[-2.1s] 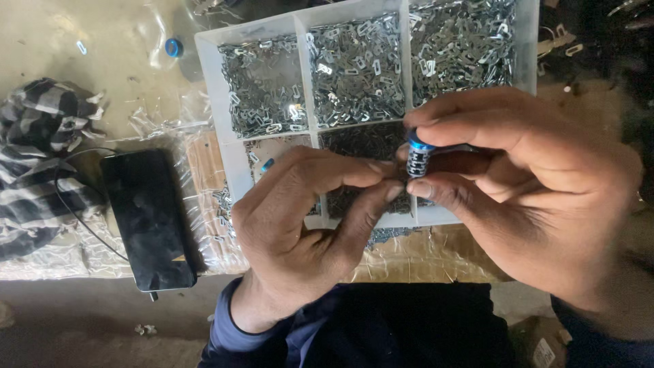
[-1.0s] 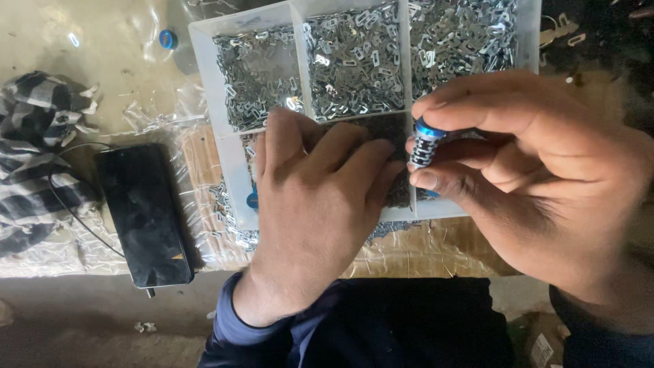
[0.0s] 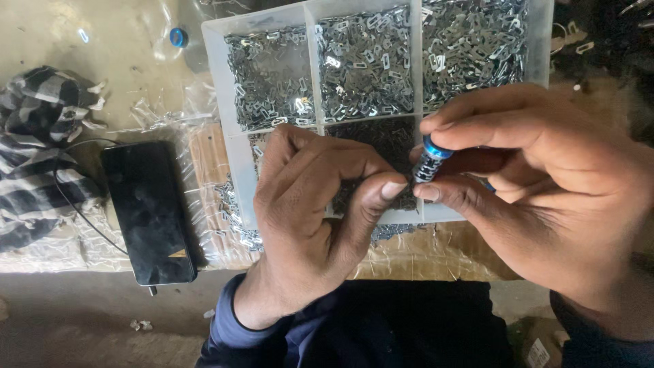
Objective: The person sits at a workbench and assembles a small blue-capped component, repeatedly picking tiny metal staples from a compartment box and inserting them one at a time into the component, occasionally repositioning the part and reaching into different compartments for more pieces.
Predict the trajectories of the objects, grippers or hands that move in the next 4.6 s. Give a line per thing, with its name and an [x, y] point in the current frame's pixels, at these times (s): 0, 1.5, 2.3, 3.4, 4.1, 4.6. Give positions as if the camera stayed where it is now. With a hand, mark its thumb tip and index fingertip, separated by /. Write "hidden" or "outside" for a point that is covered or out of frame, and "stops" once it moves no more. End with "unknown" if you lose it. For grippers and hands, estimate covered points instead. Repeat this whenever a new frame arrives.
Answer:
blue-capped lock cylinder: [430, 162] [437, 147] [427, 169] [432, 177] [438, 146] [434, 168]
left hand: [406, 177]/[385, 168] [393, 170]/[392, 150] [407, 186]/[398, 167] [402, 189]/[390, 178] [401, 163]/[401, 150] [403, 191]/[394, 174]
right hand: [439, 174]/[445, 133] [442, 165]/[450, 116] [431, 189]/[441, 160] [429, 189]/[447, 160] [443, 165]/[456, 116] [432, 181]/[448, 153]

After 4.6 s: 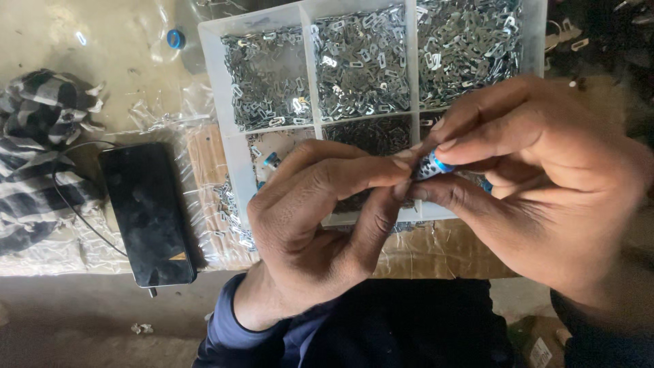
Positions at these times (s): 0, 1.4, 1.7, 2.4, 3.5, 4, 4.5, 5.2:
blue-capped lock cylinder: [432, 166] [462, 358] [459, 312] [589, 229] [387, 339] [401, 322] [407, 303] [419, 303]
left hand: [401, 189]/[392, 172] [613, 33]/[607, 35] [512, 85]/[512, 77] [469, 268]/[495, 248] [315, 260]/[299, 229] [325, 273]/[309, 245] [326, 265]/[315, 266] [404, 321]/[398, 312]
right hand: [430, 179]/[446, 150] [465, 363]/[487, 356] [459, 328]/[483, 309] [571, 254]/[626, 232] [390, 355]/[386, 321] [398, 340]/[401, 307] [405, 320]/[407, 281] [418, 327]/[424, 284]

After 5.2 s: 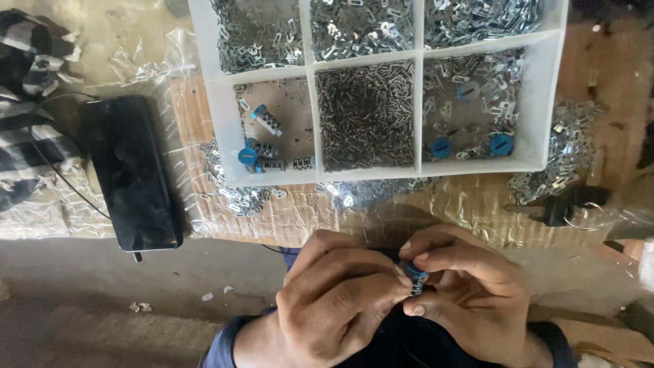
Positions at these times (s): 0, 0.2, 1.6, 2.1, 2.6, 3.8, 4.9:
blue-capped lock cylinder: [416, 278] [419, 280] [395, 289] [442, 288] [395, 278] [425, 289] [360, 303]
left hand: [399, 293]/[393, 282] [402, 287]/[397, 279] [297, 251]/[293, 243] [395, 269]/[390, 269] [375, 310]/[383, 296] [353, 262]/[351, 261] [338, 296]/[325, 282]
right hand: [413, 302]/[422, 258] [414, 300]/[424, 257] [394, 312]/[394, 271] [432, 313]/[449, 268] [401, 304]/[400, 273] [422, 313]/[435, 263] [366, 327]/[358, 285]

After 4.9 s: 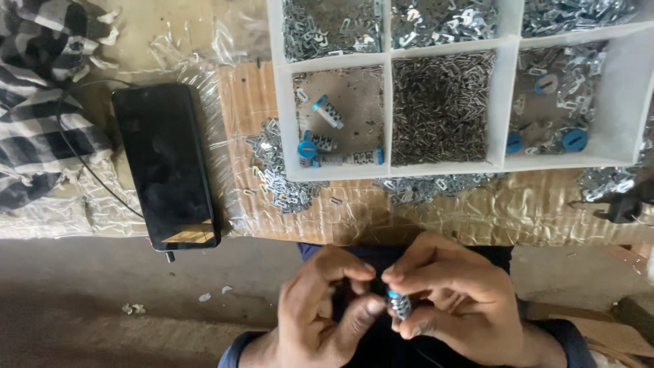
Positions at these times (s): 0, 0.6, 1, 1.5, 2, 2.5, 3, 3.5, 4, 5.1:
blue-capped lock cylinder: [400, 303] [485, 297] [474, 299] [577, 301] [585, 316] [556, 296] [468, 296] [408, 301] [449, 293] [545, 306]
left hand: [370, 295]/[358, 281] [423, 294]/[422, 291] [467, 297]/[475, 296] [493, 253]/[554, 223] [465, 256]/[482, 238] [453, 266]/[477, 253] [453, 305]/[454, 305] [385, 294]/[380, 279] [340, 252]/[333, 228] [502, 313]/[512, 278]
right hand: [406, 326]/[399, 284] [464, 319]/[477, 271] [459, 319]/[467, 283] [538, 322]/[559, 283] [540, 336]/[558, 298] [525, 322]/[549, 279] [462, 317]/[466, 278] [419, 327]/[410, 288] [440, 312]/[444, 268] [532, 326]/[530, 289]

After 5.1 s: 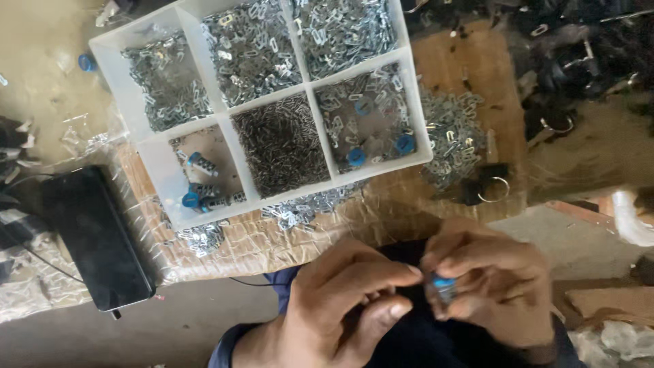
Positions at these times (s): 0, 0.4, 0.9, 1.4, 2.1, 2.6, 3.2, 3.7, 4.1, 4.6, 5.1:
blue-capped lock cylinder: [443, 289] [576, 226] [493, 244] [408, 262] [364, 278] [314, 166] outside hidden hidden hidden hidden
blue-capped lock cylinder: [202, 164] [202, 164] [202, 164] [202, 164] [202, 164] [224, 163] [341, 115] [340, 106] [336, 130] [341, 107] [330, 137]
black-headed keys on a ring: [484, 185] [491, 181] [402, 240] [323, 294] [250, 314] hidden hidden hidden hidden hidden hidden
left hand: [420, 303]/[416, 269] [474, 212]/[471, 197] [510, 210]/[487, 195] [368, 305]/[344, 265] [289, 306]/[279, 283] [261, 162]/[217, 118] [303, 154]/[300, 138] [327, 159]/[312, 140] [314, 160]/[292, 146] [313, 135]/[307, 115] [311, 146]/[302, 136]
right hand: [458, 309]/[451, 274] [588, 244]/[591, 230] [653, 200]/[645, 187] [433, 257]/[425, 238] [377, 315]/[363, 262] [299, 127]/[265, 79] [358, 114]/[336, 70] [353, 130]/[345, 74] [346, 144]/[339, 102] [356, 129]/[349, 75] [348, 141]/[340, 108]

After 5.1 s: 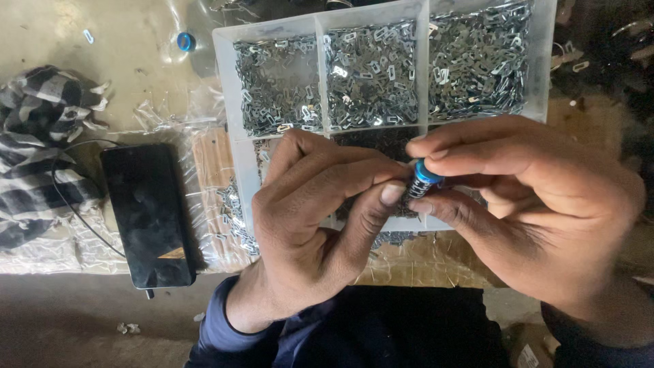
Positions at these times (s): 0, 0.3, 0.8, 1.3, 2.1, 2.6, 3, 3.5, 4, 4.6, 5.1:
blue-capped lock cylinder: [423, 180] [419, 179] [438, 147] [429, 161] [424, 175] [433, 154] [440, 145] [427, 170] [422, 181] [420, 184] [423, 191]
left hand: [405, 186]/[398, 173] [406, 193]/[393, 179] [407, 167]/[392, 163] [398, 185]/[387, 175] [405, 187]/[392, 175] [405, 163]/[382, 152] [406, 184]/[391, 163] [402, 187]/[394, 176] [399, 200]/[392, 195] [383, 192]/[361, 173] [394, 201]/[374, 185]
right hand: [435, 185]/[439, 153] [426, 185]/[431, 160] [443, 168]/[451, 114] [439, 175]/[447, 133] [433, 184]/[438, 148] [437, 170]/[448, 131] [433, 171]/[442, 115] [434, 179]/[440, 138] [431, 192]/[433, 152] [423, 206]/[431, 162] [416, 216]/[425, 170]

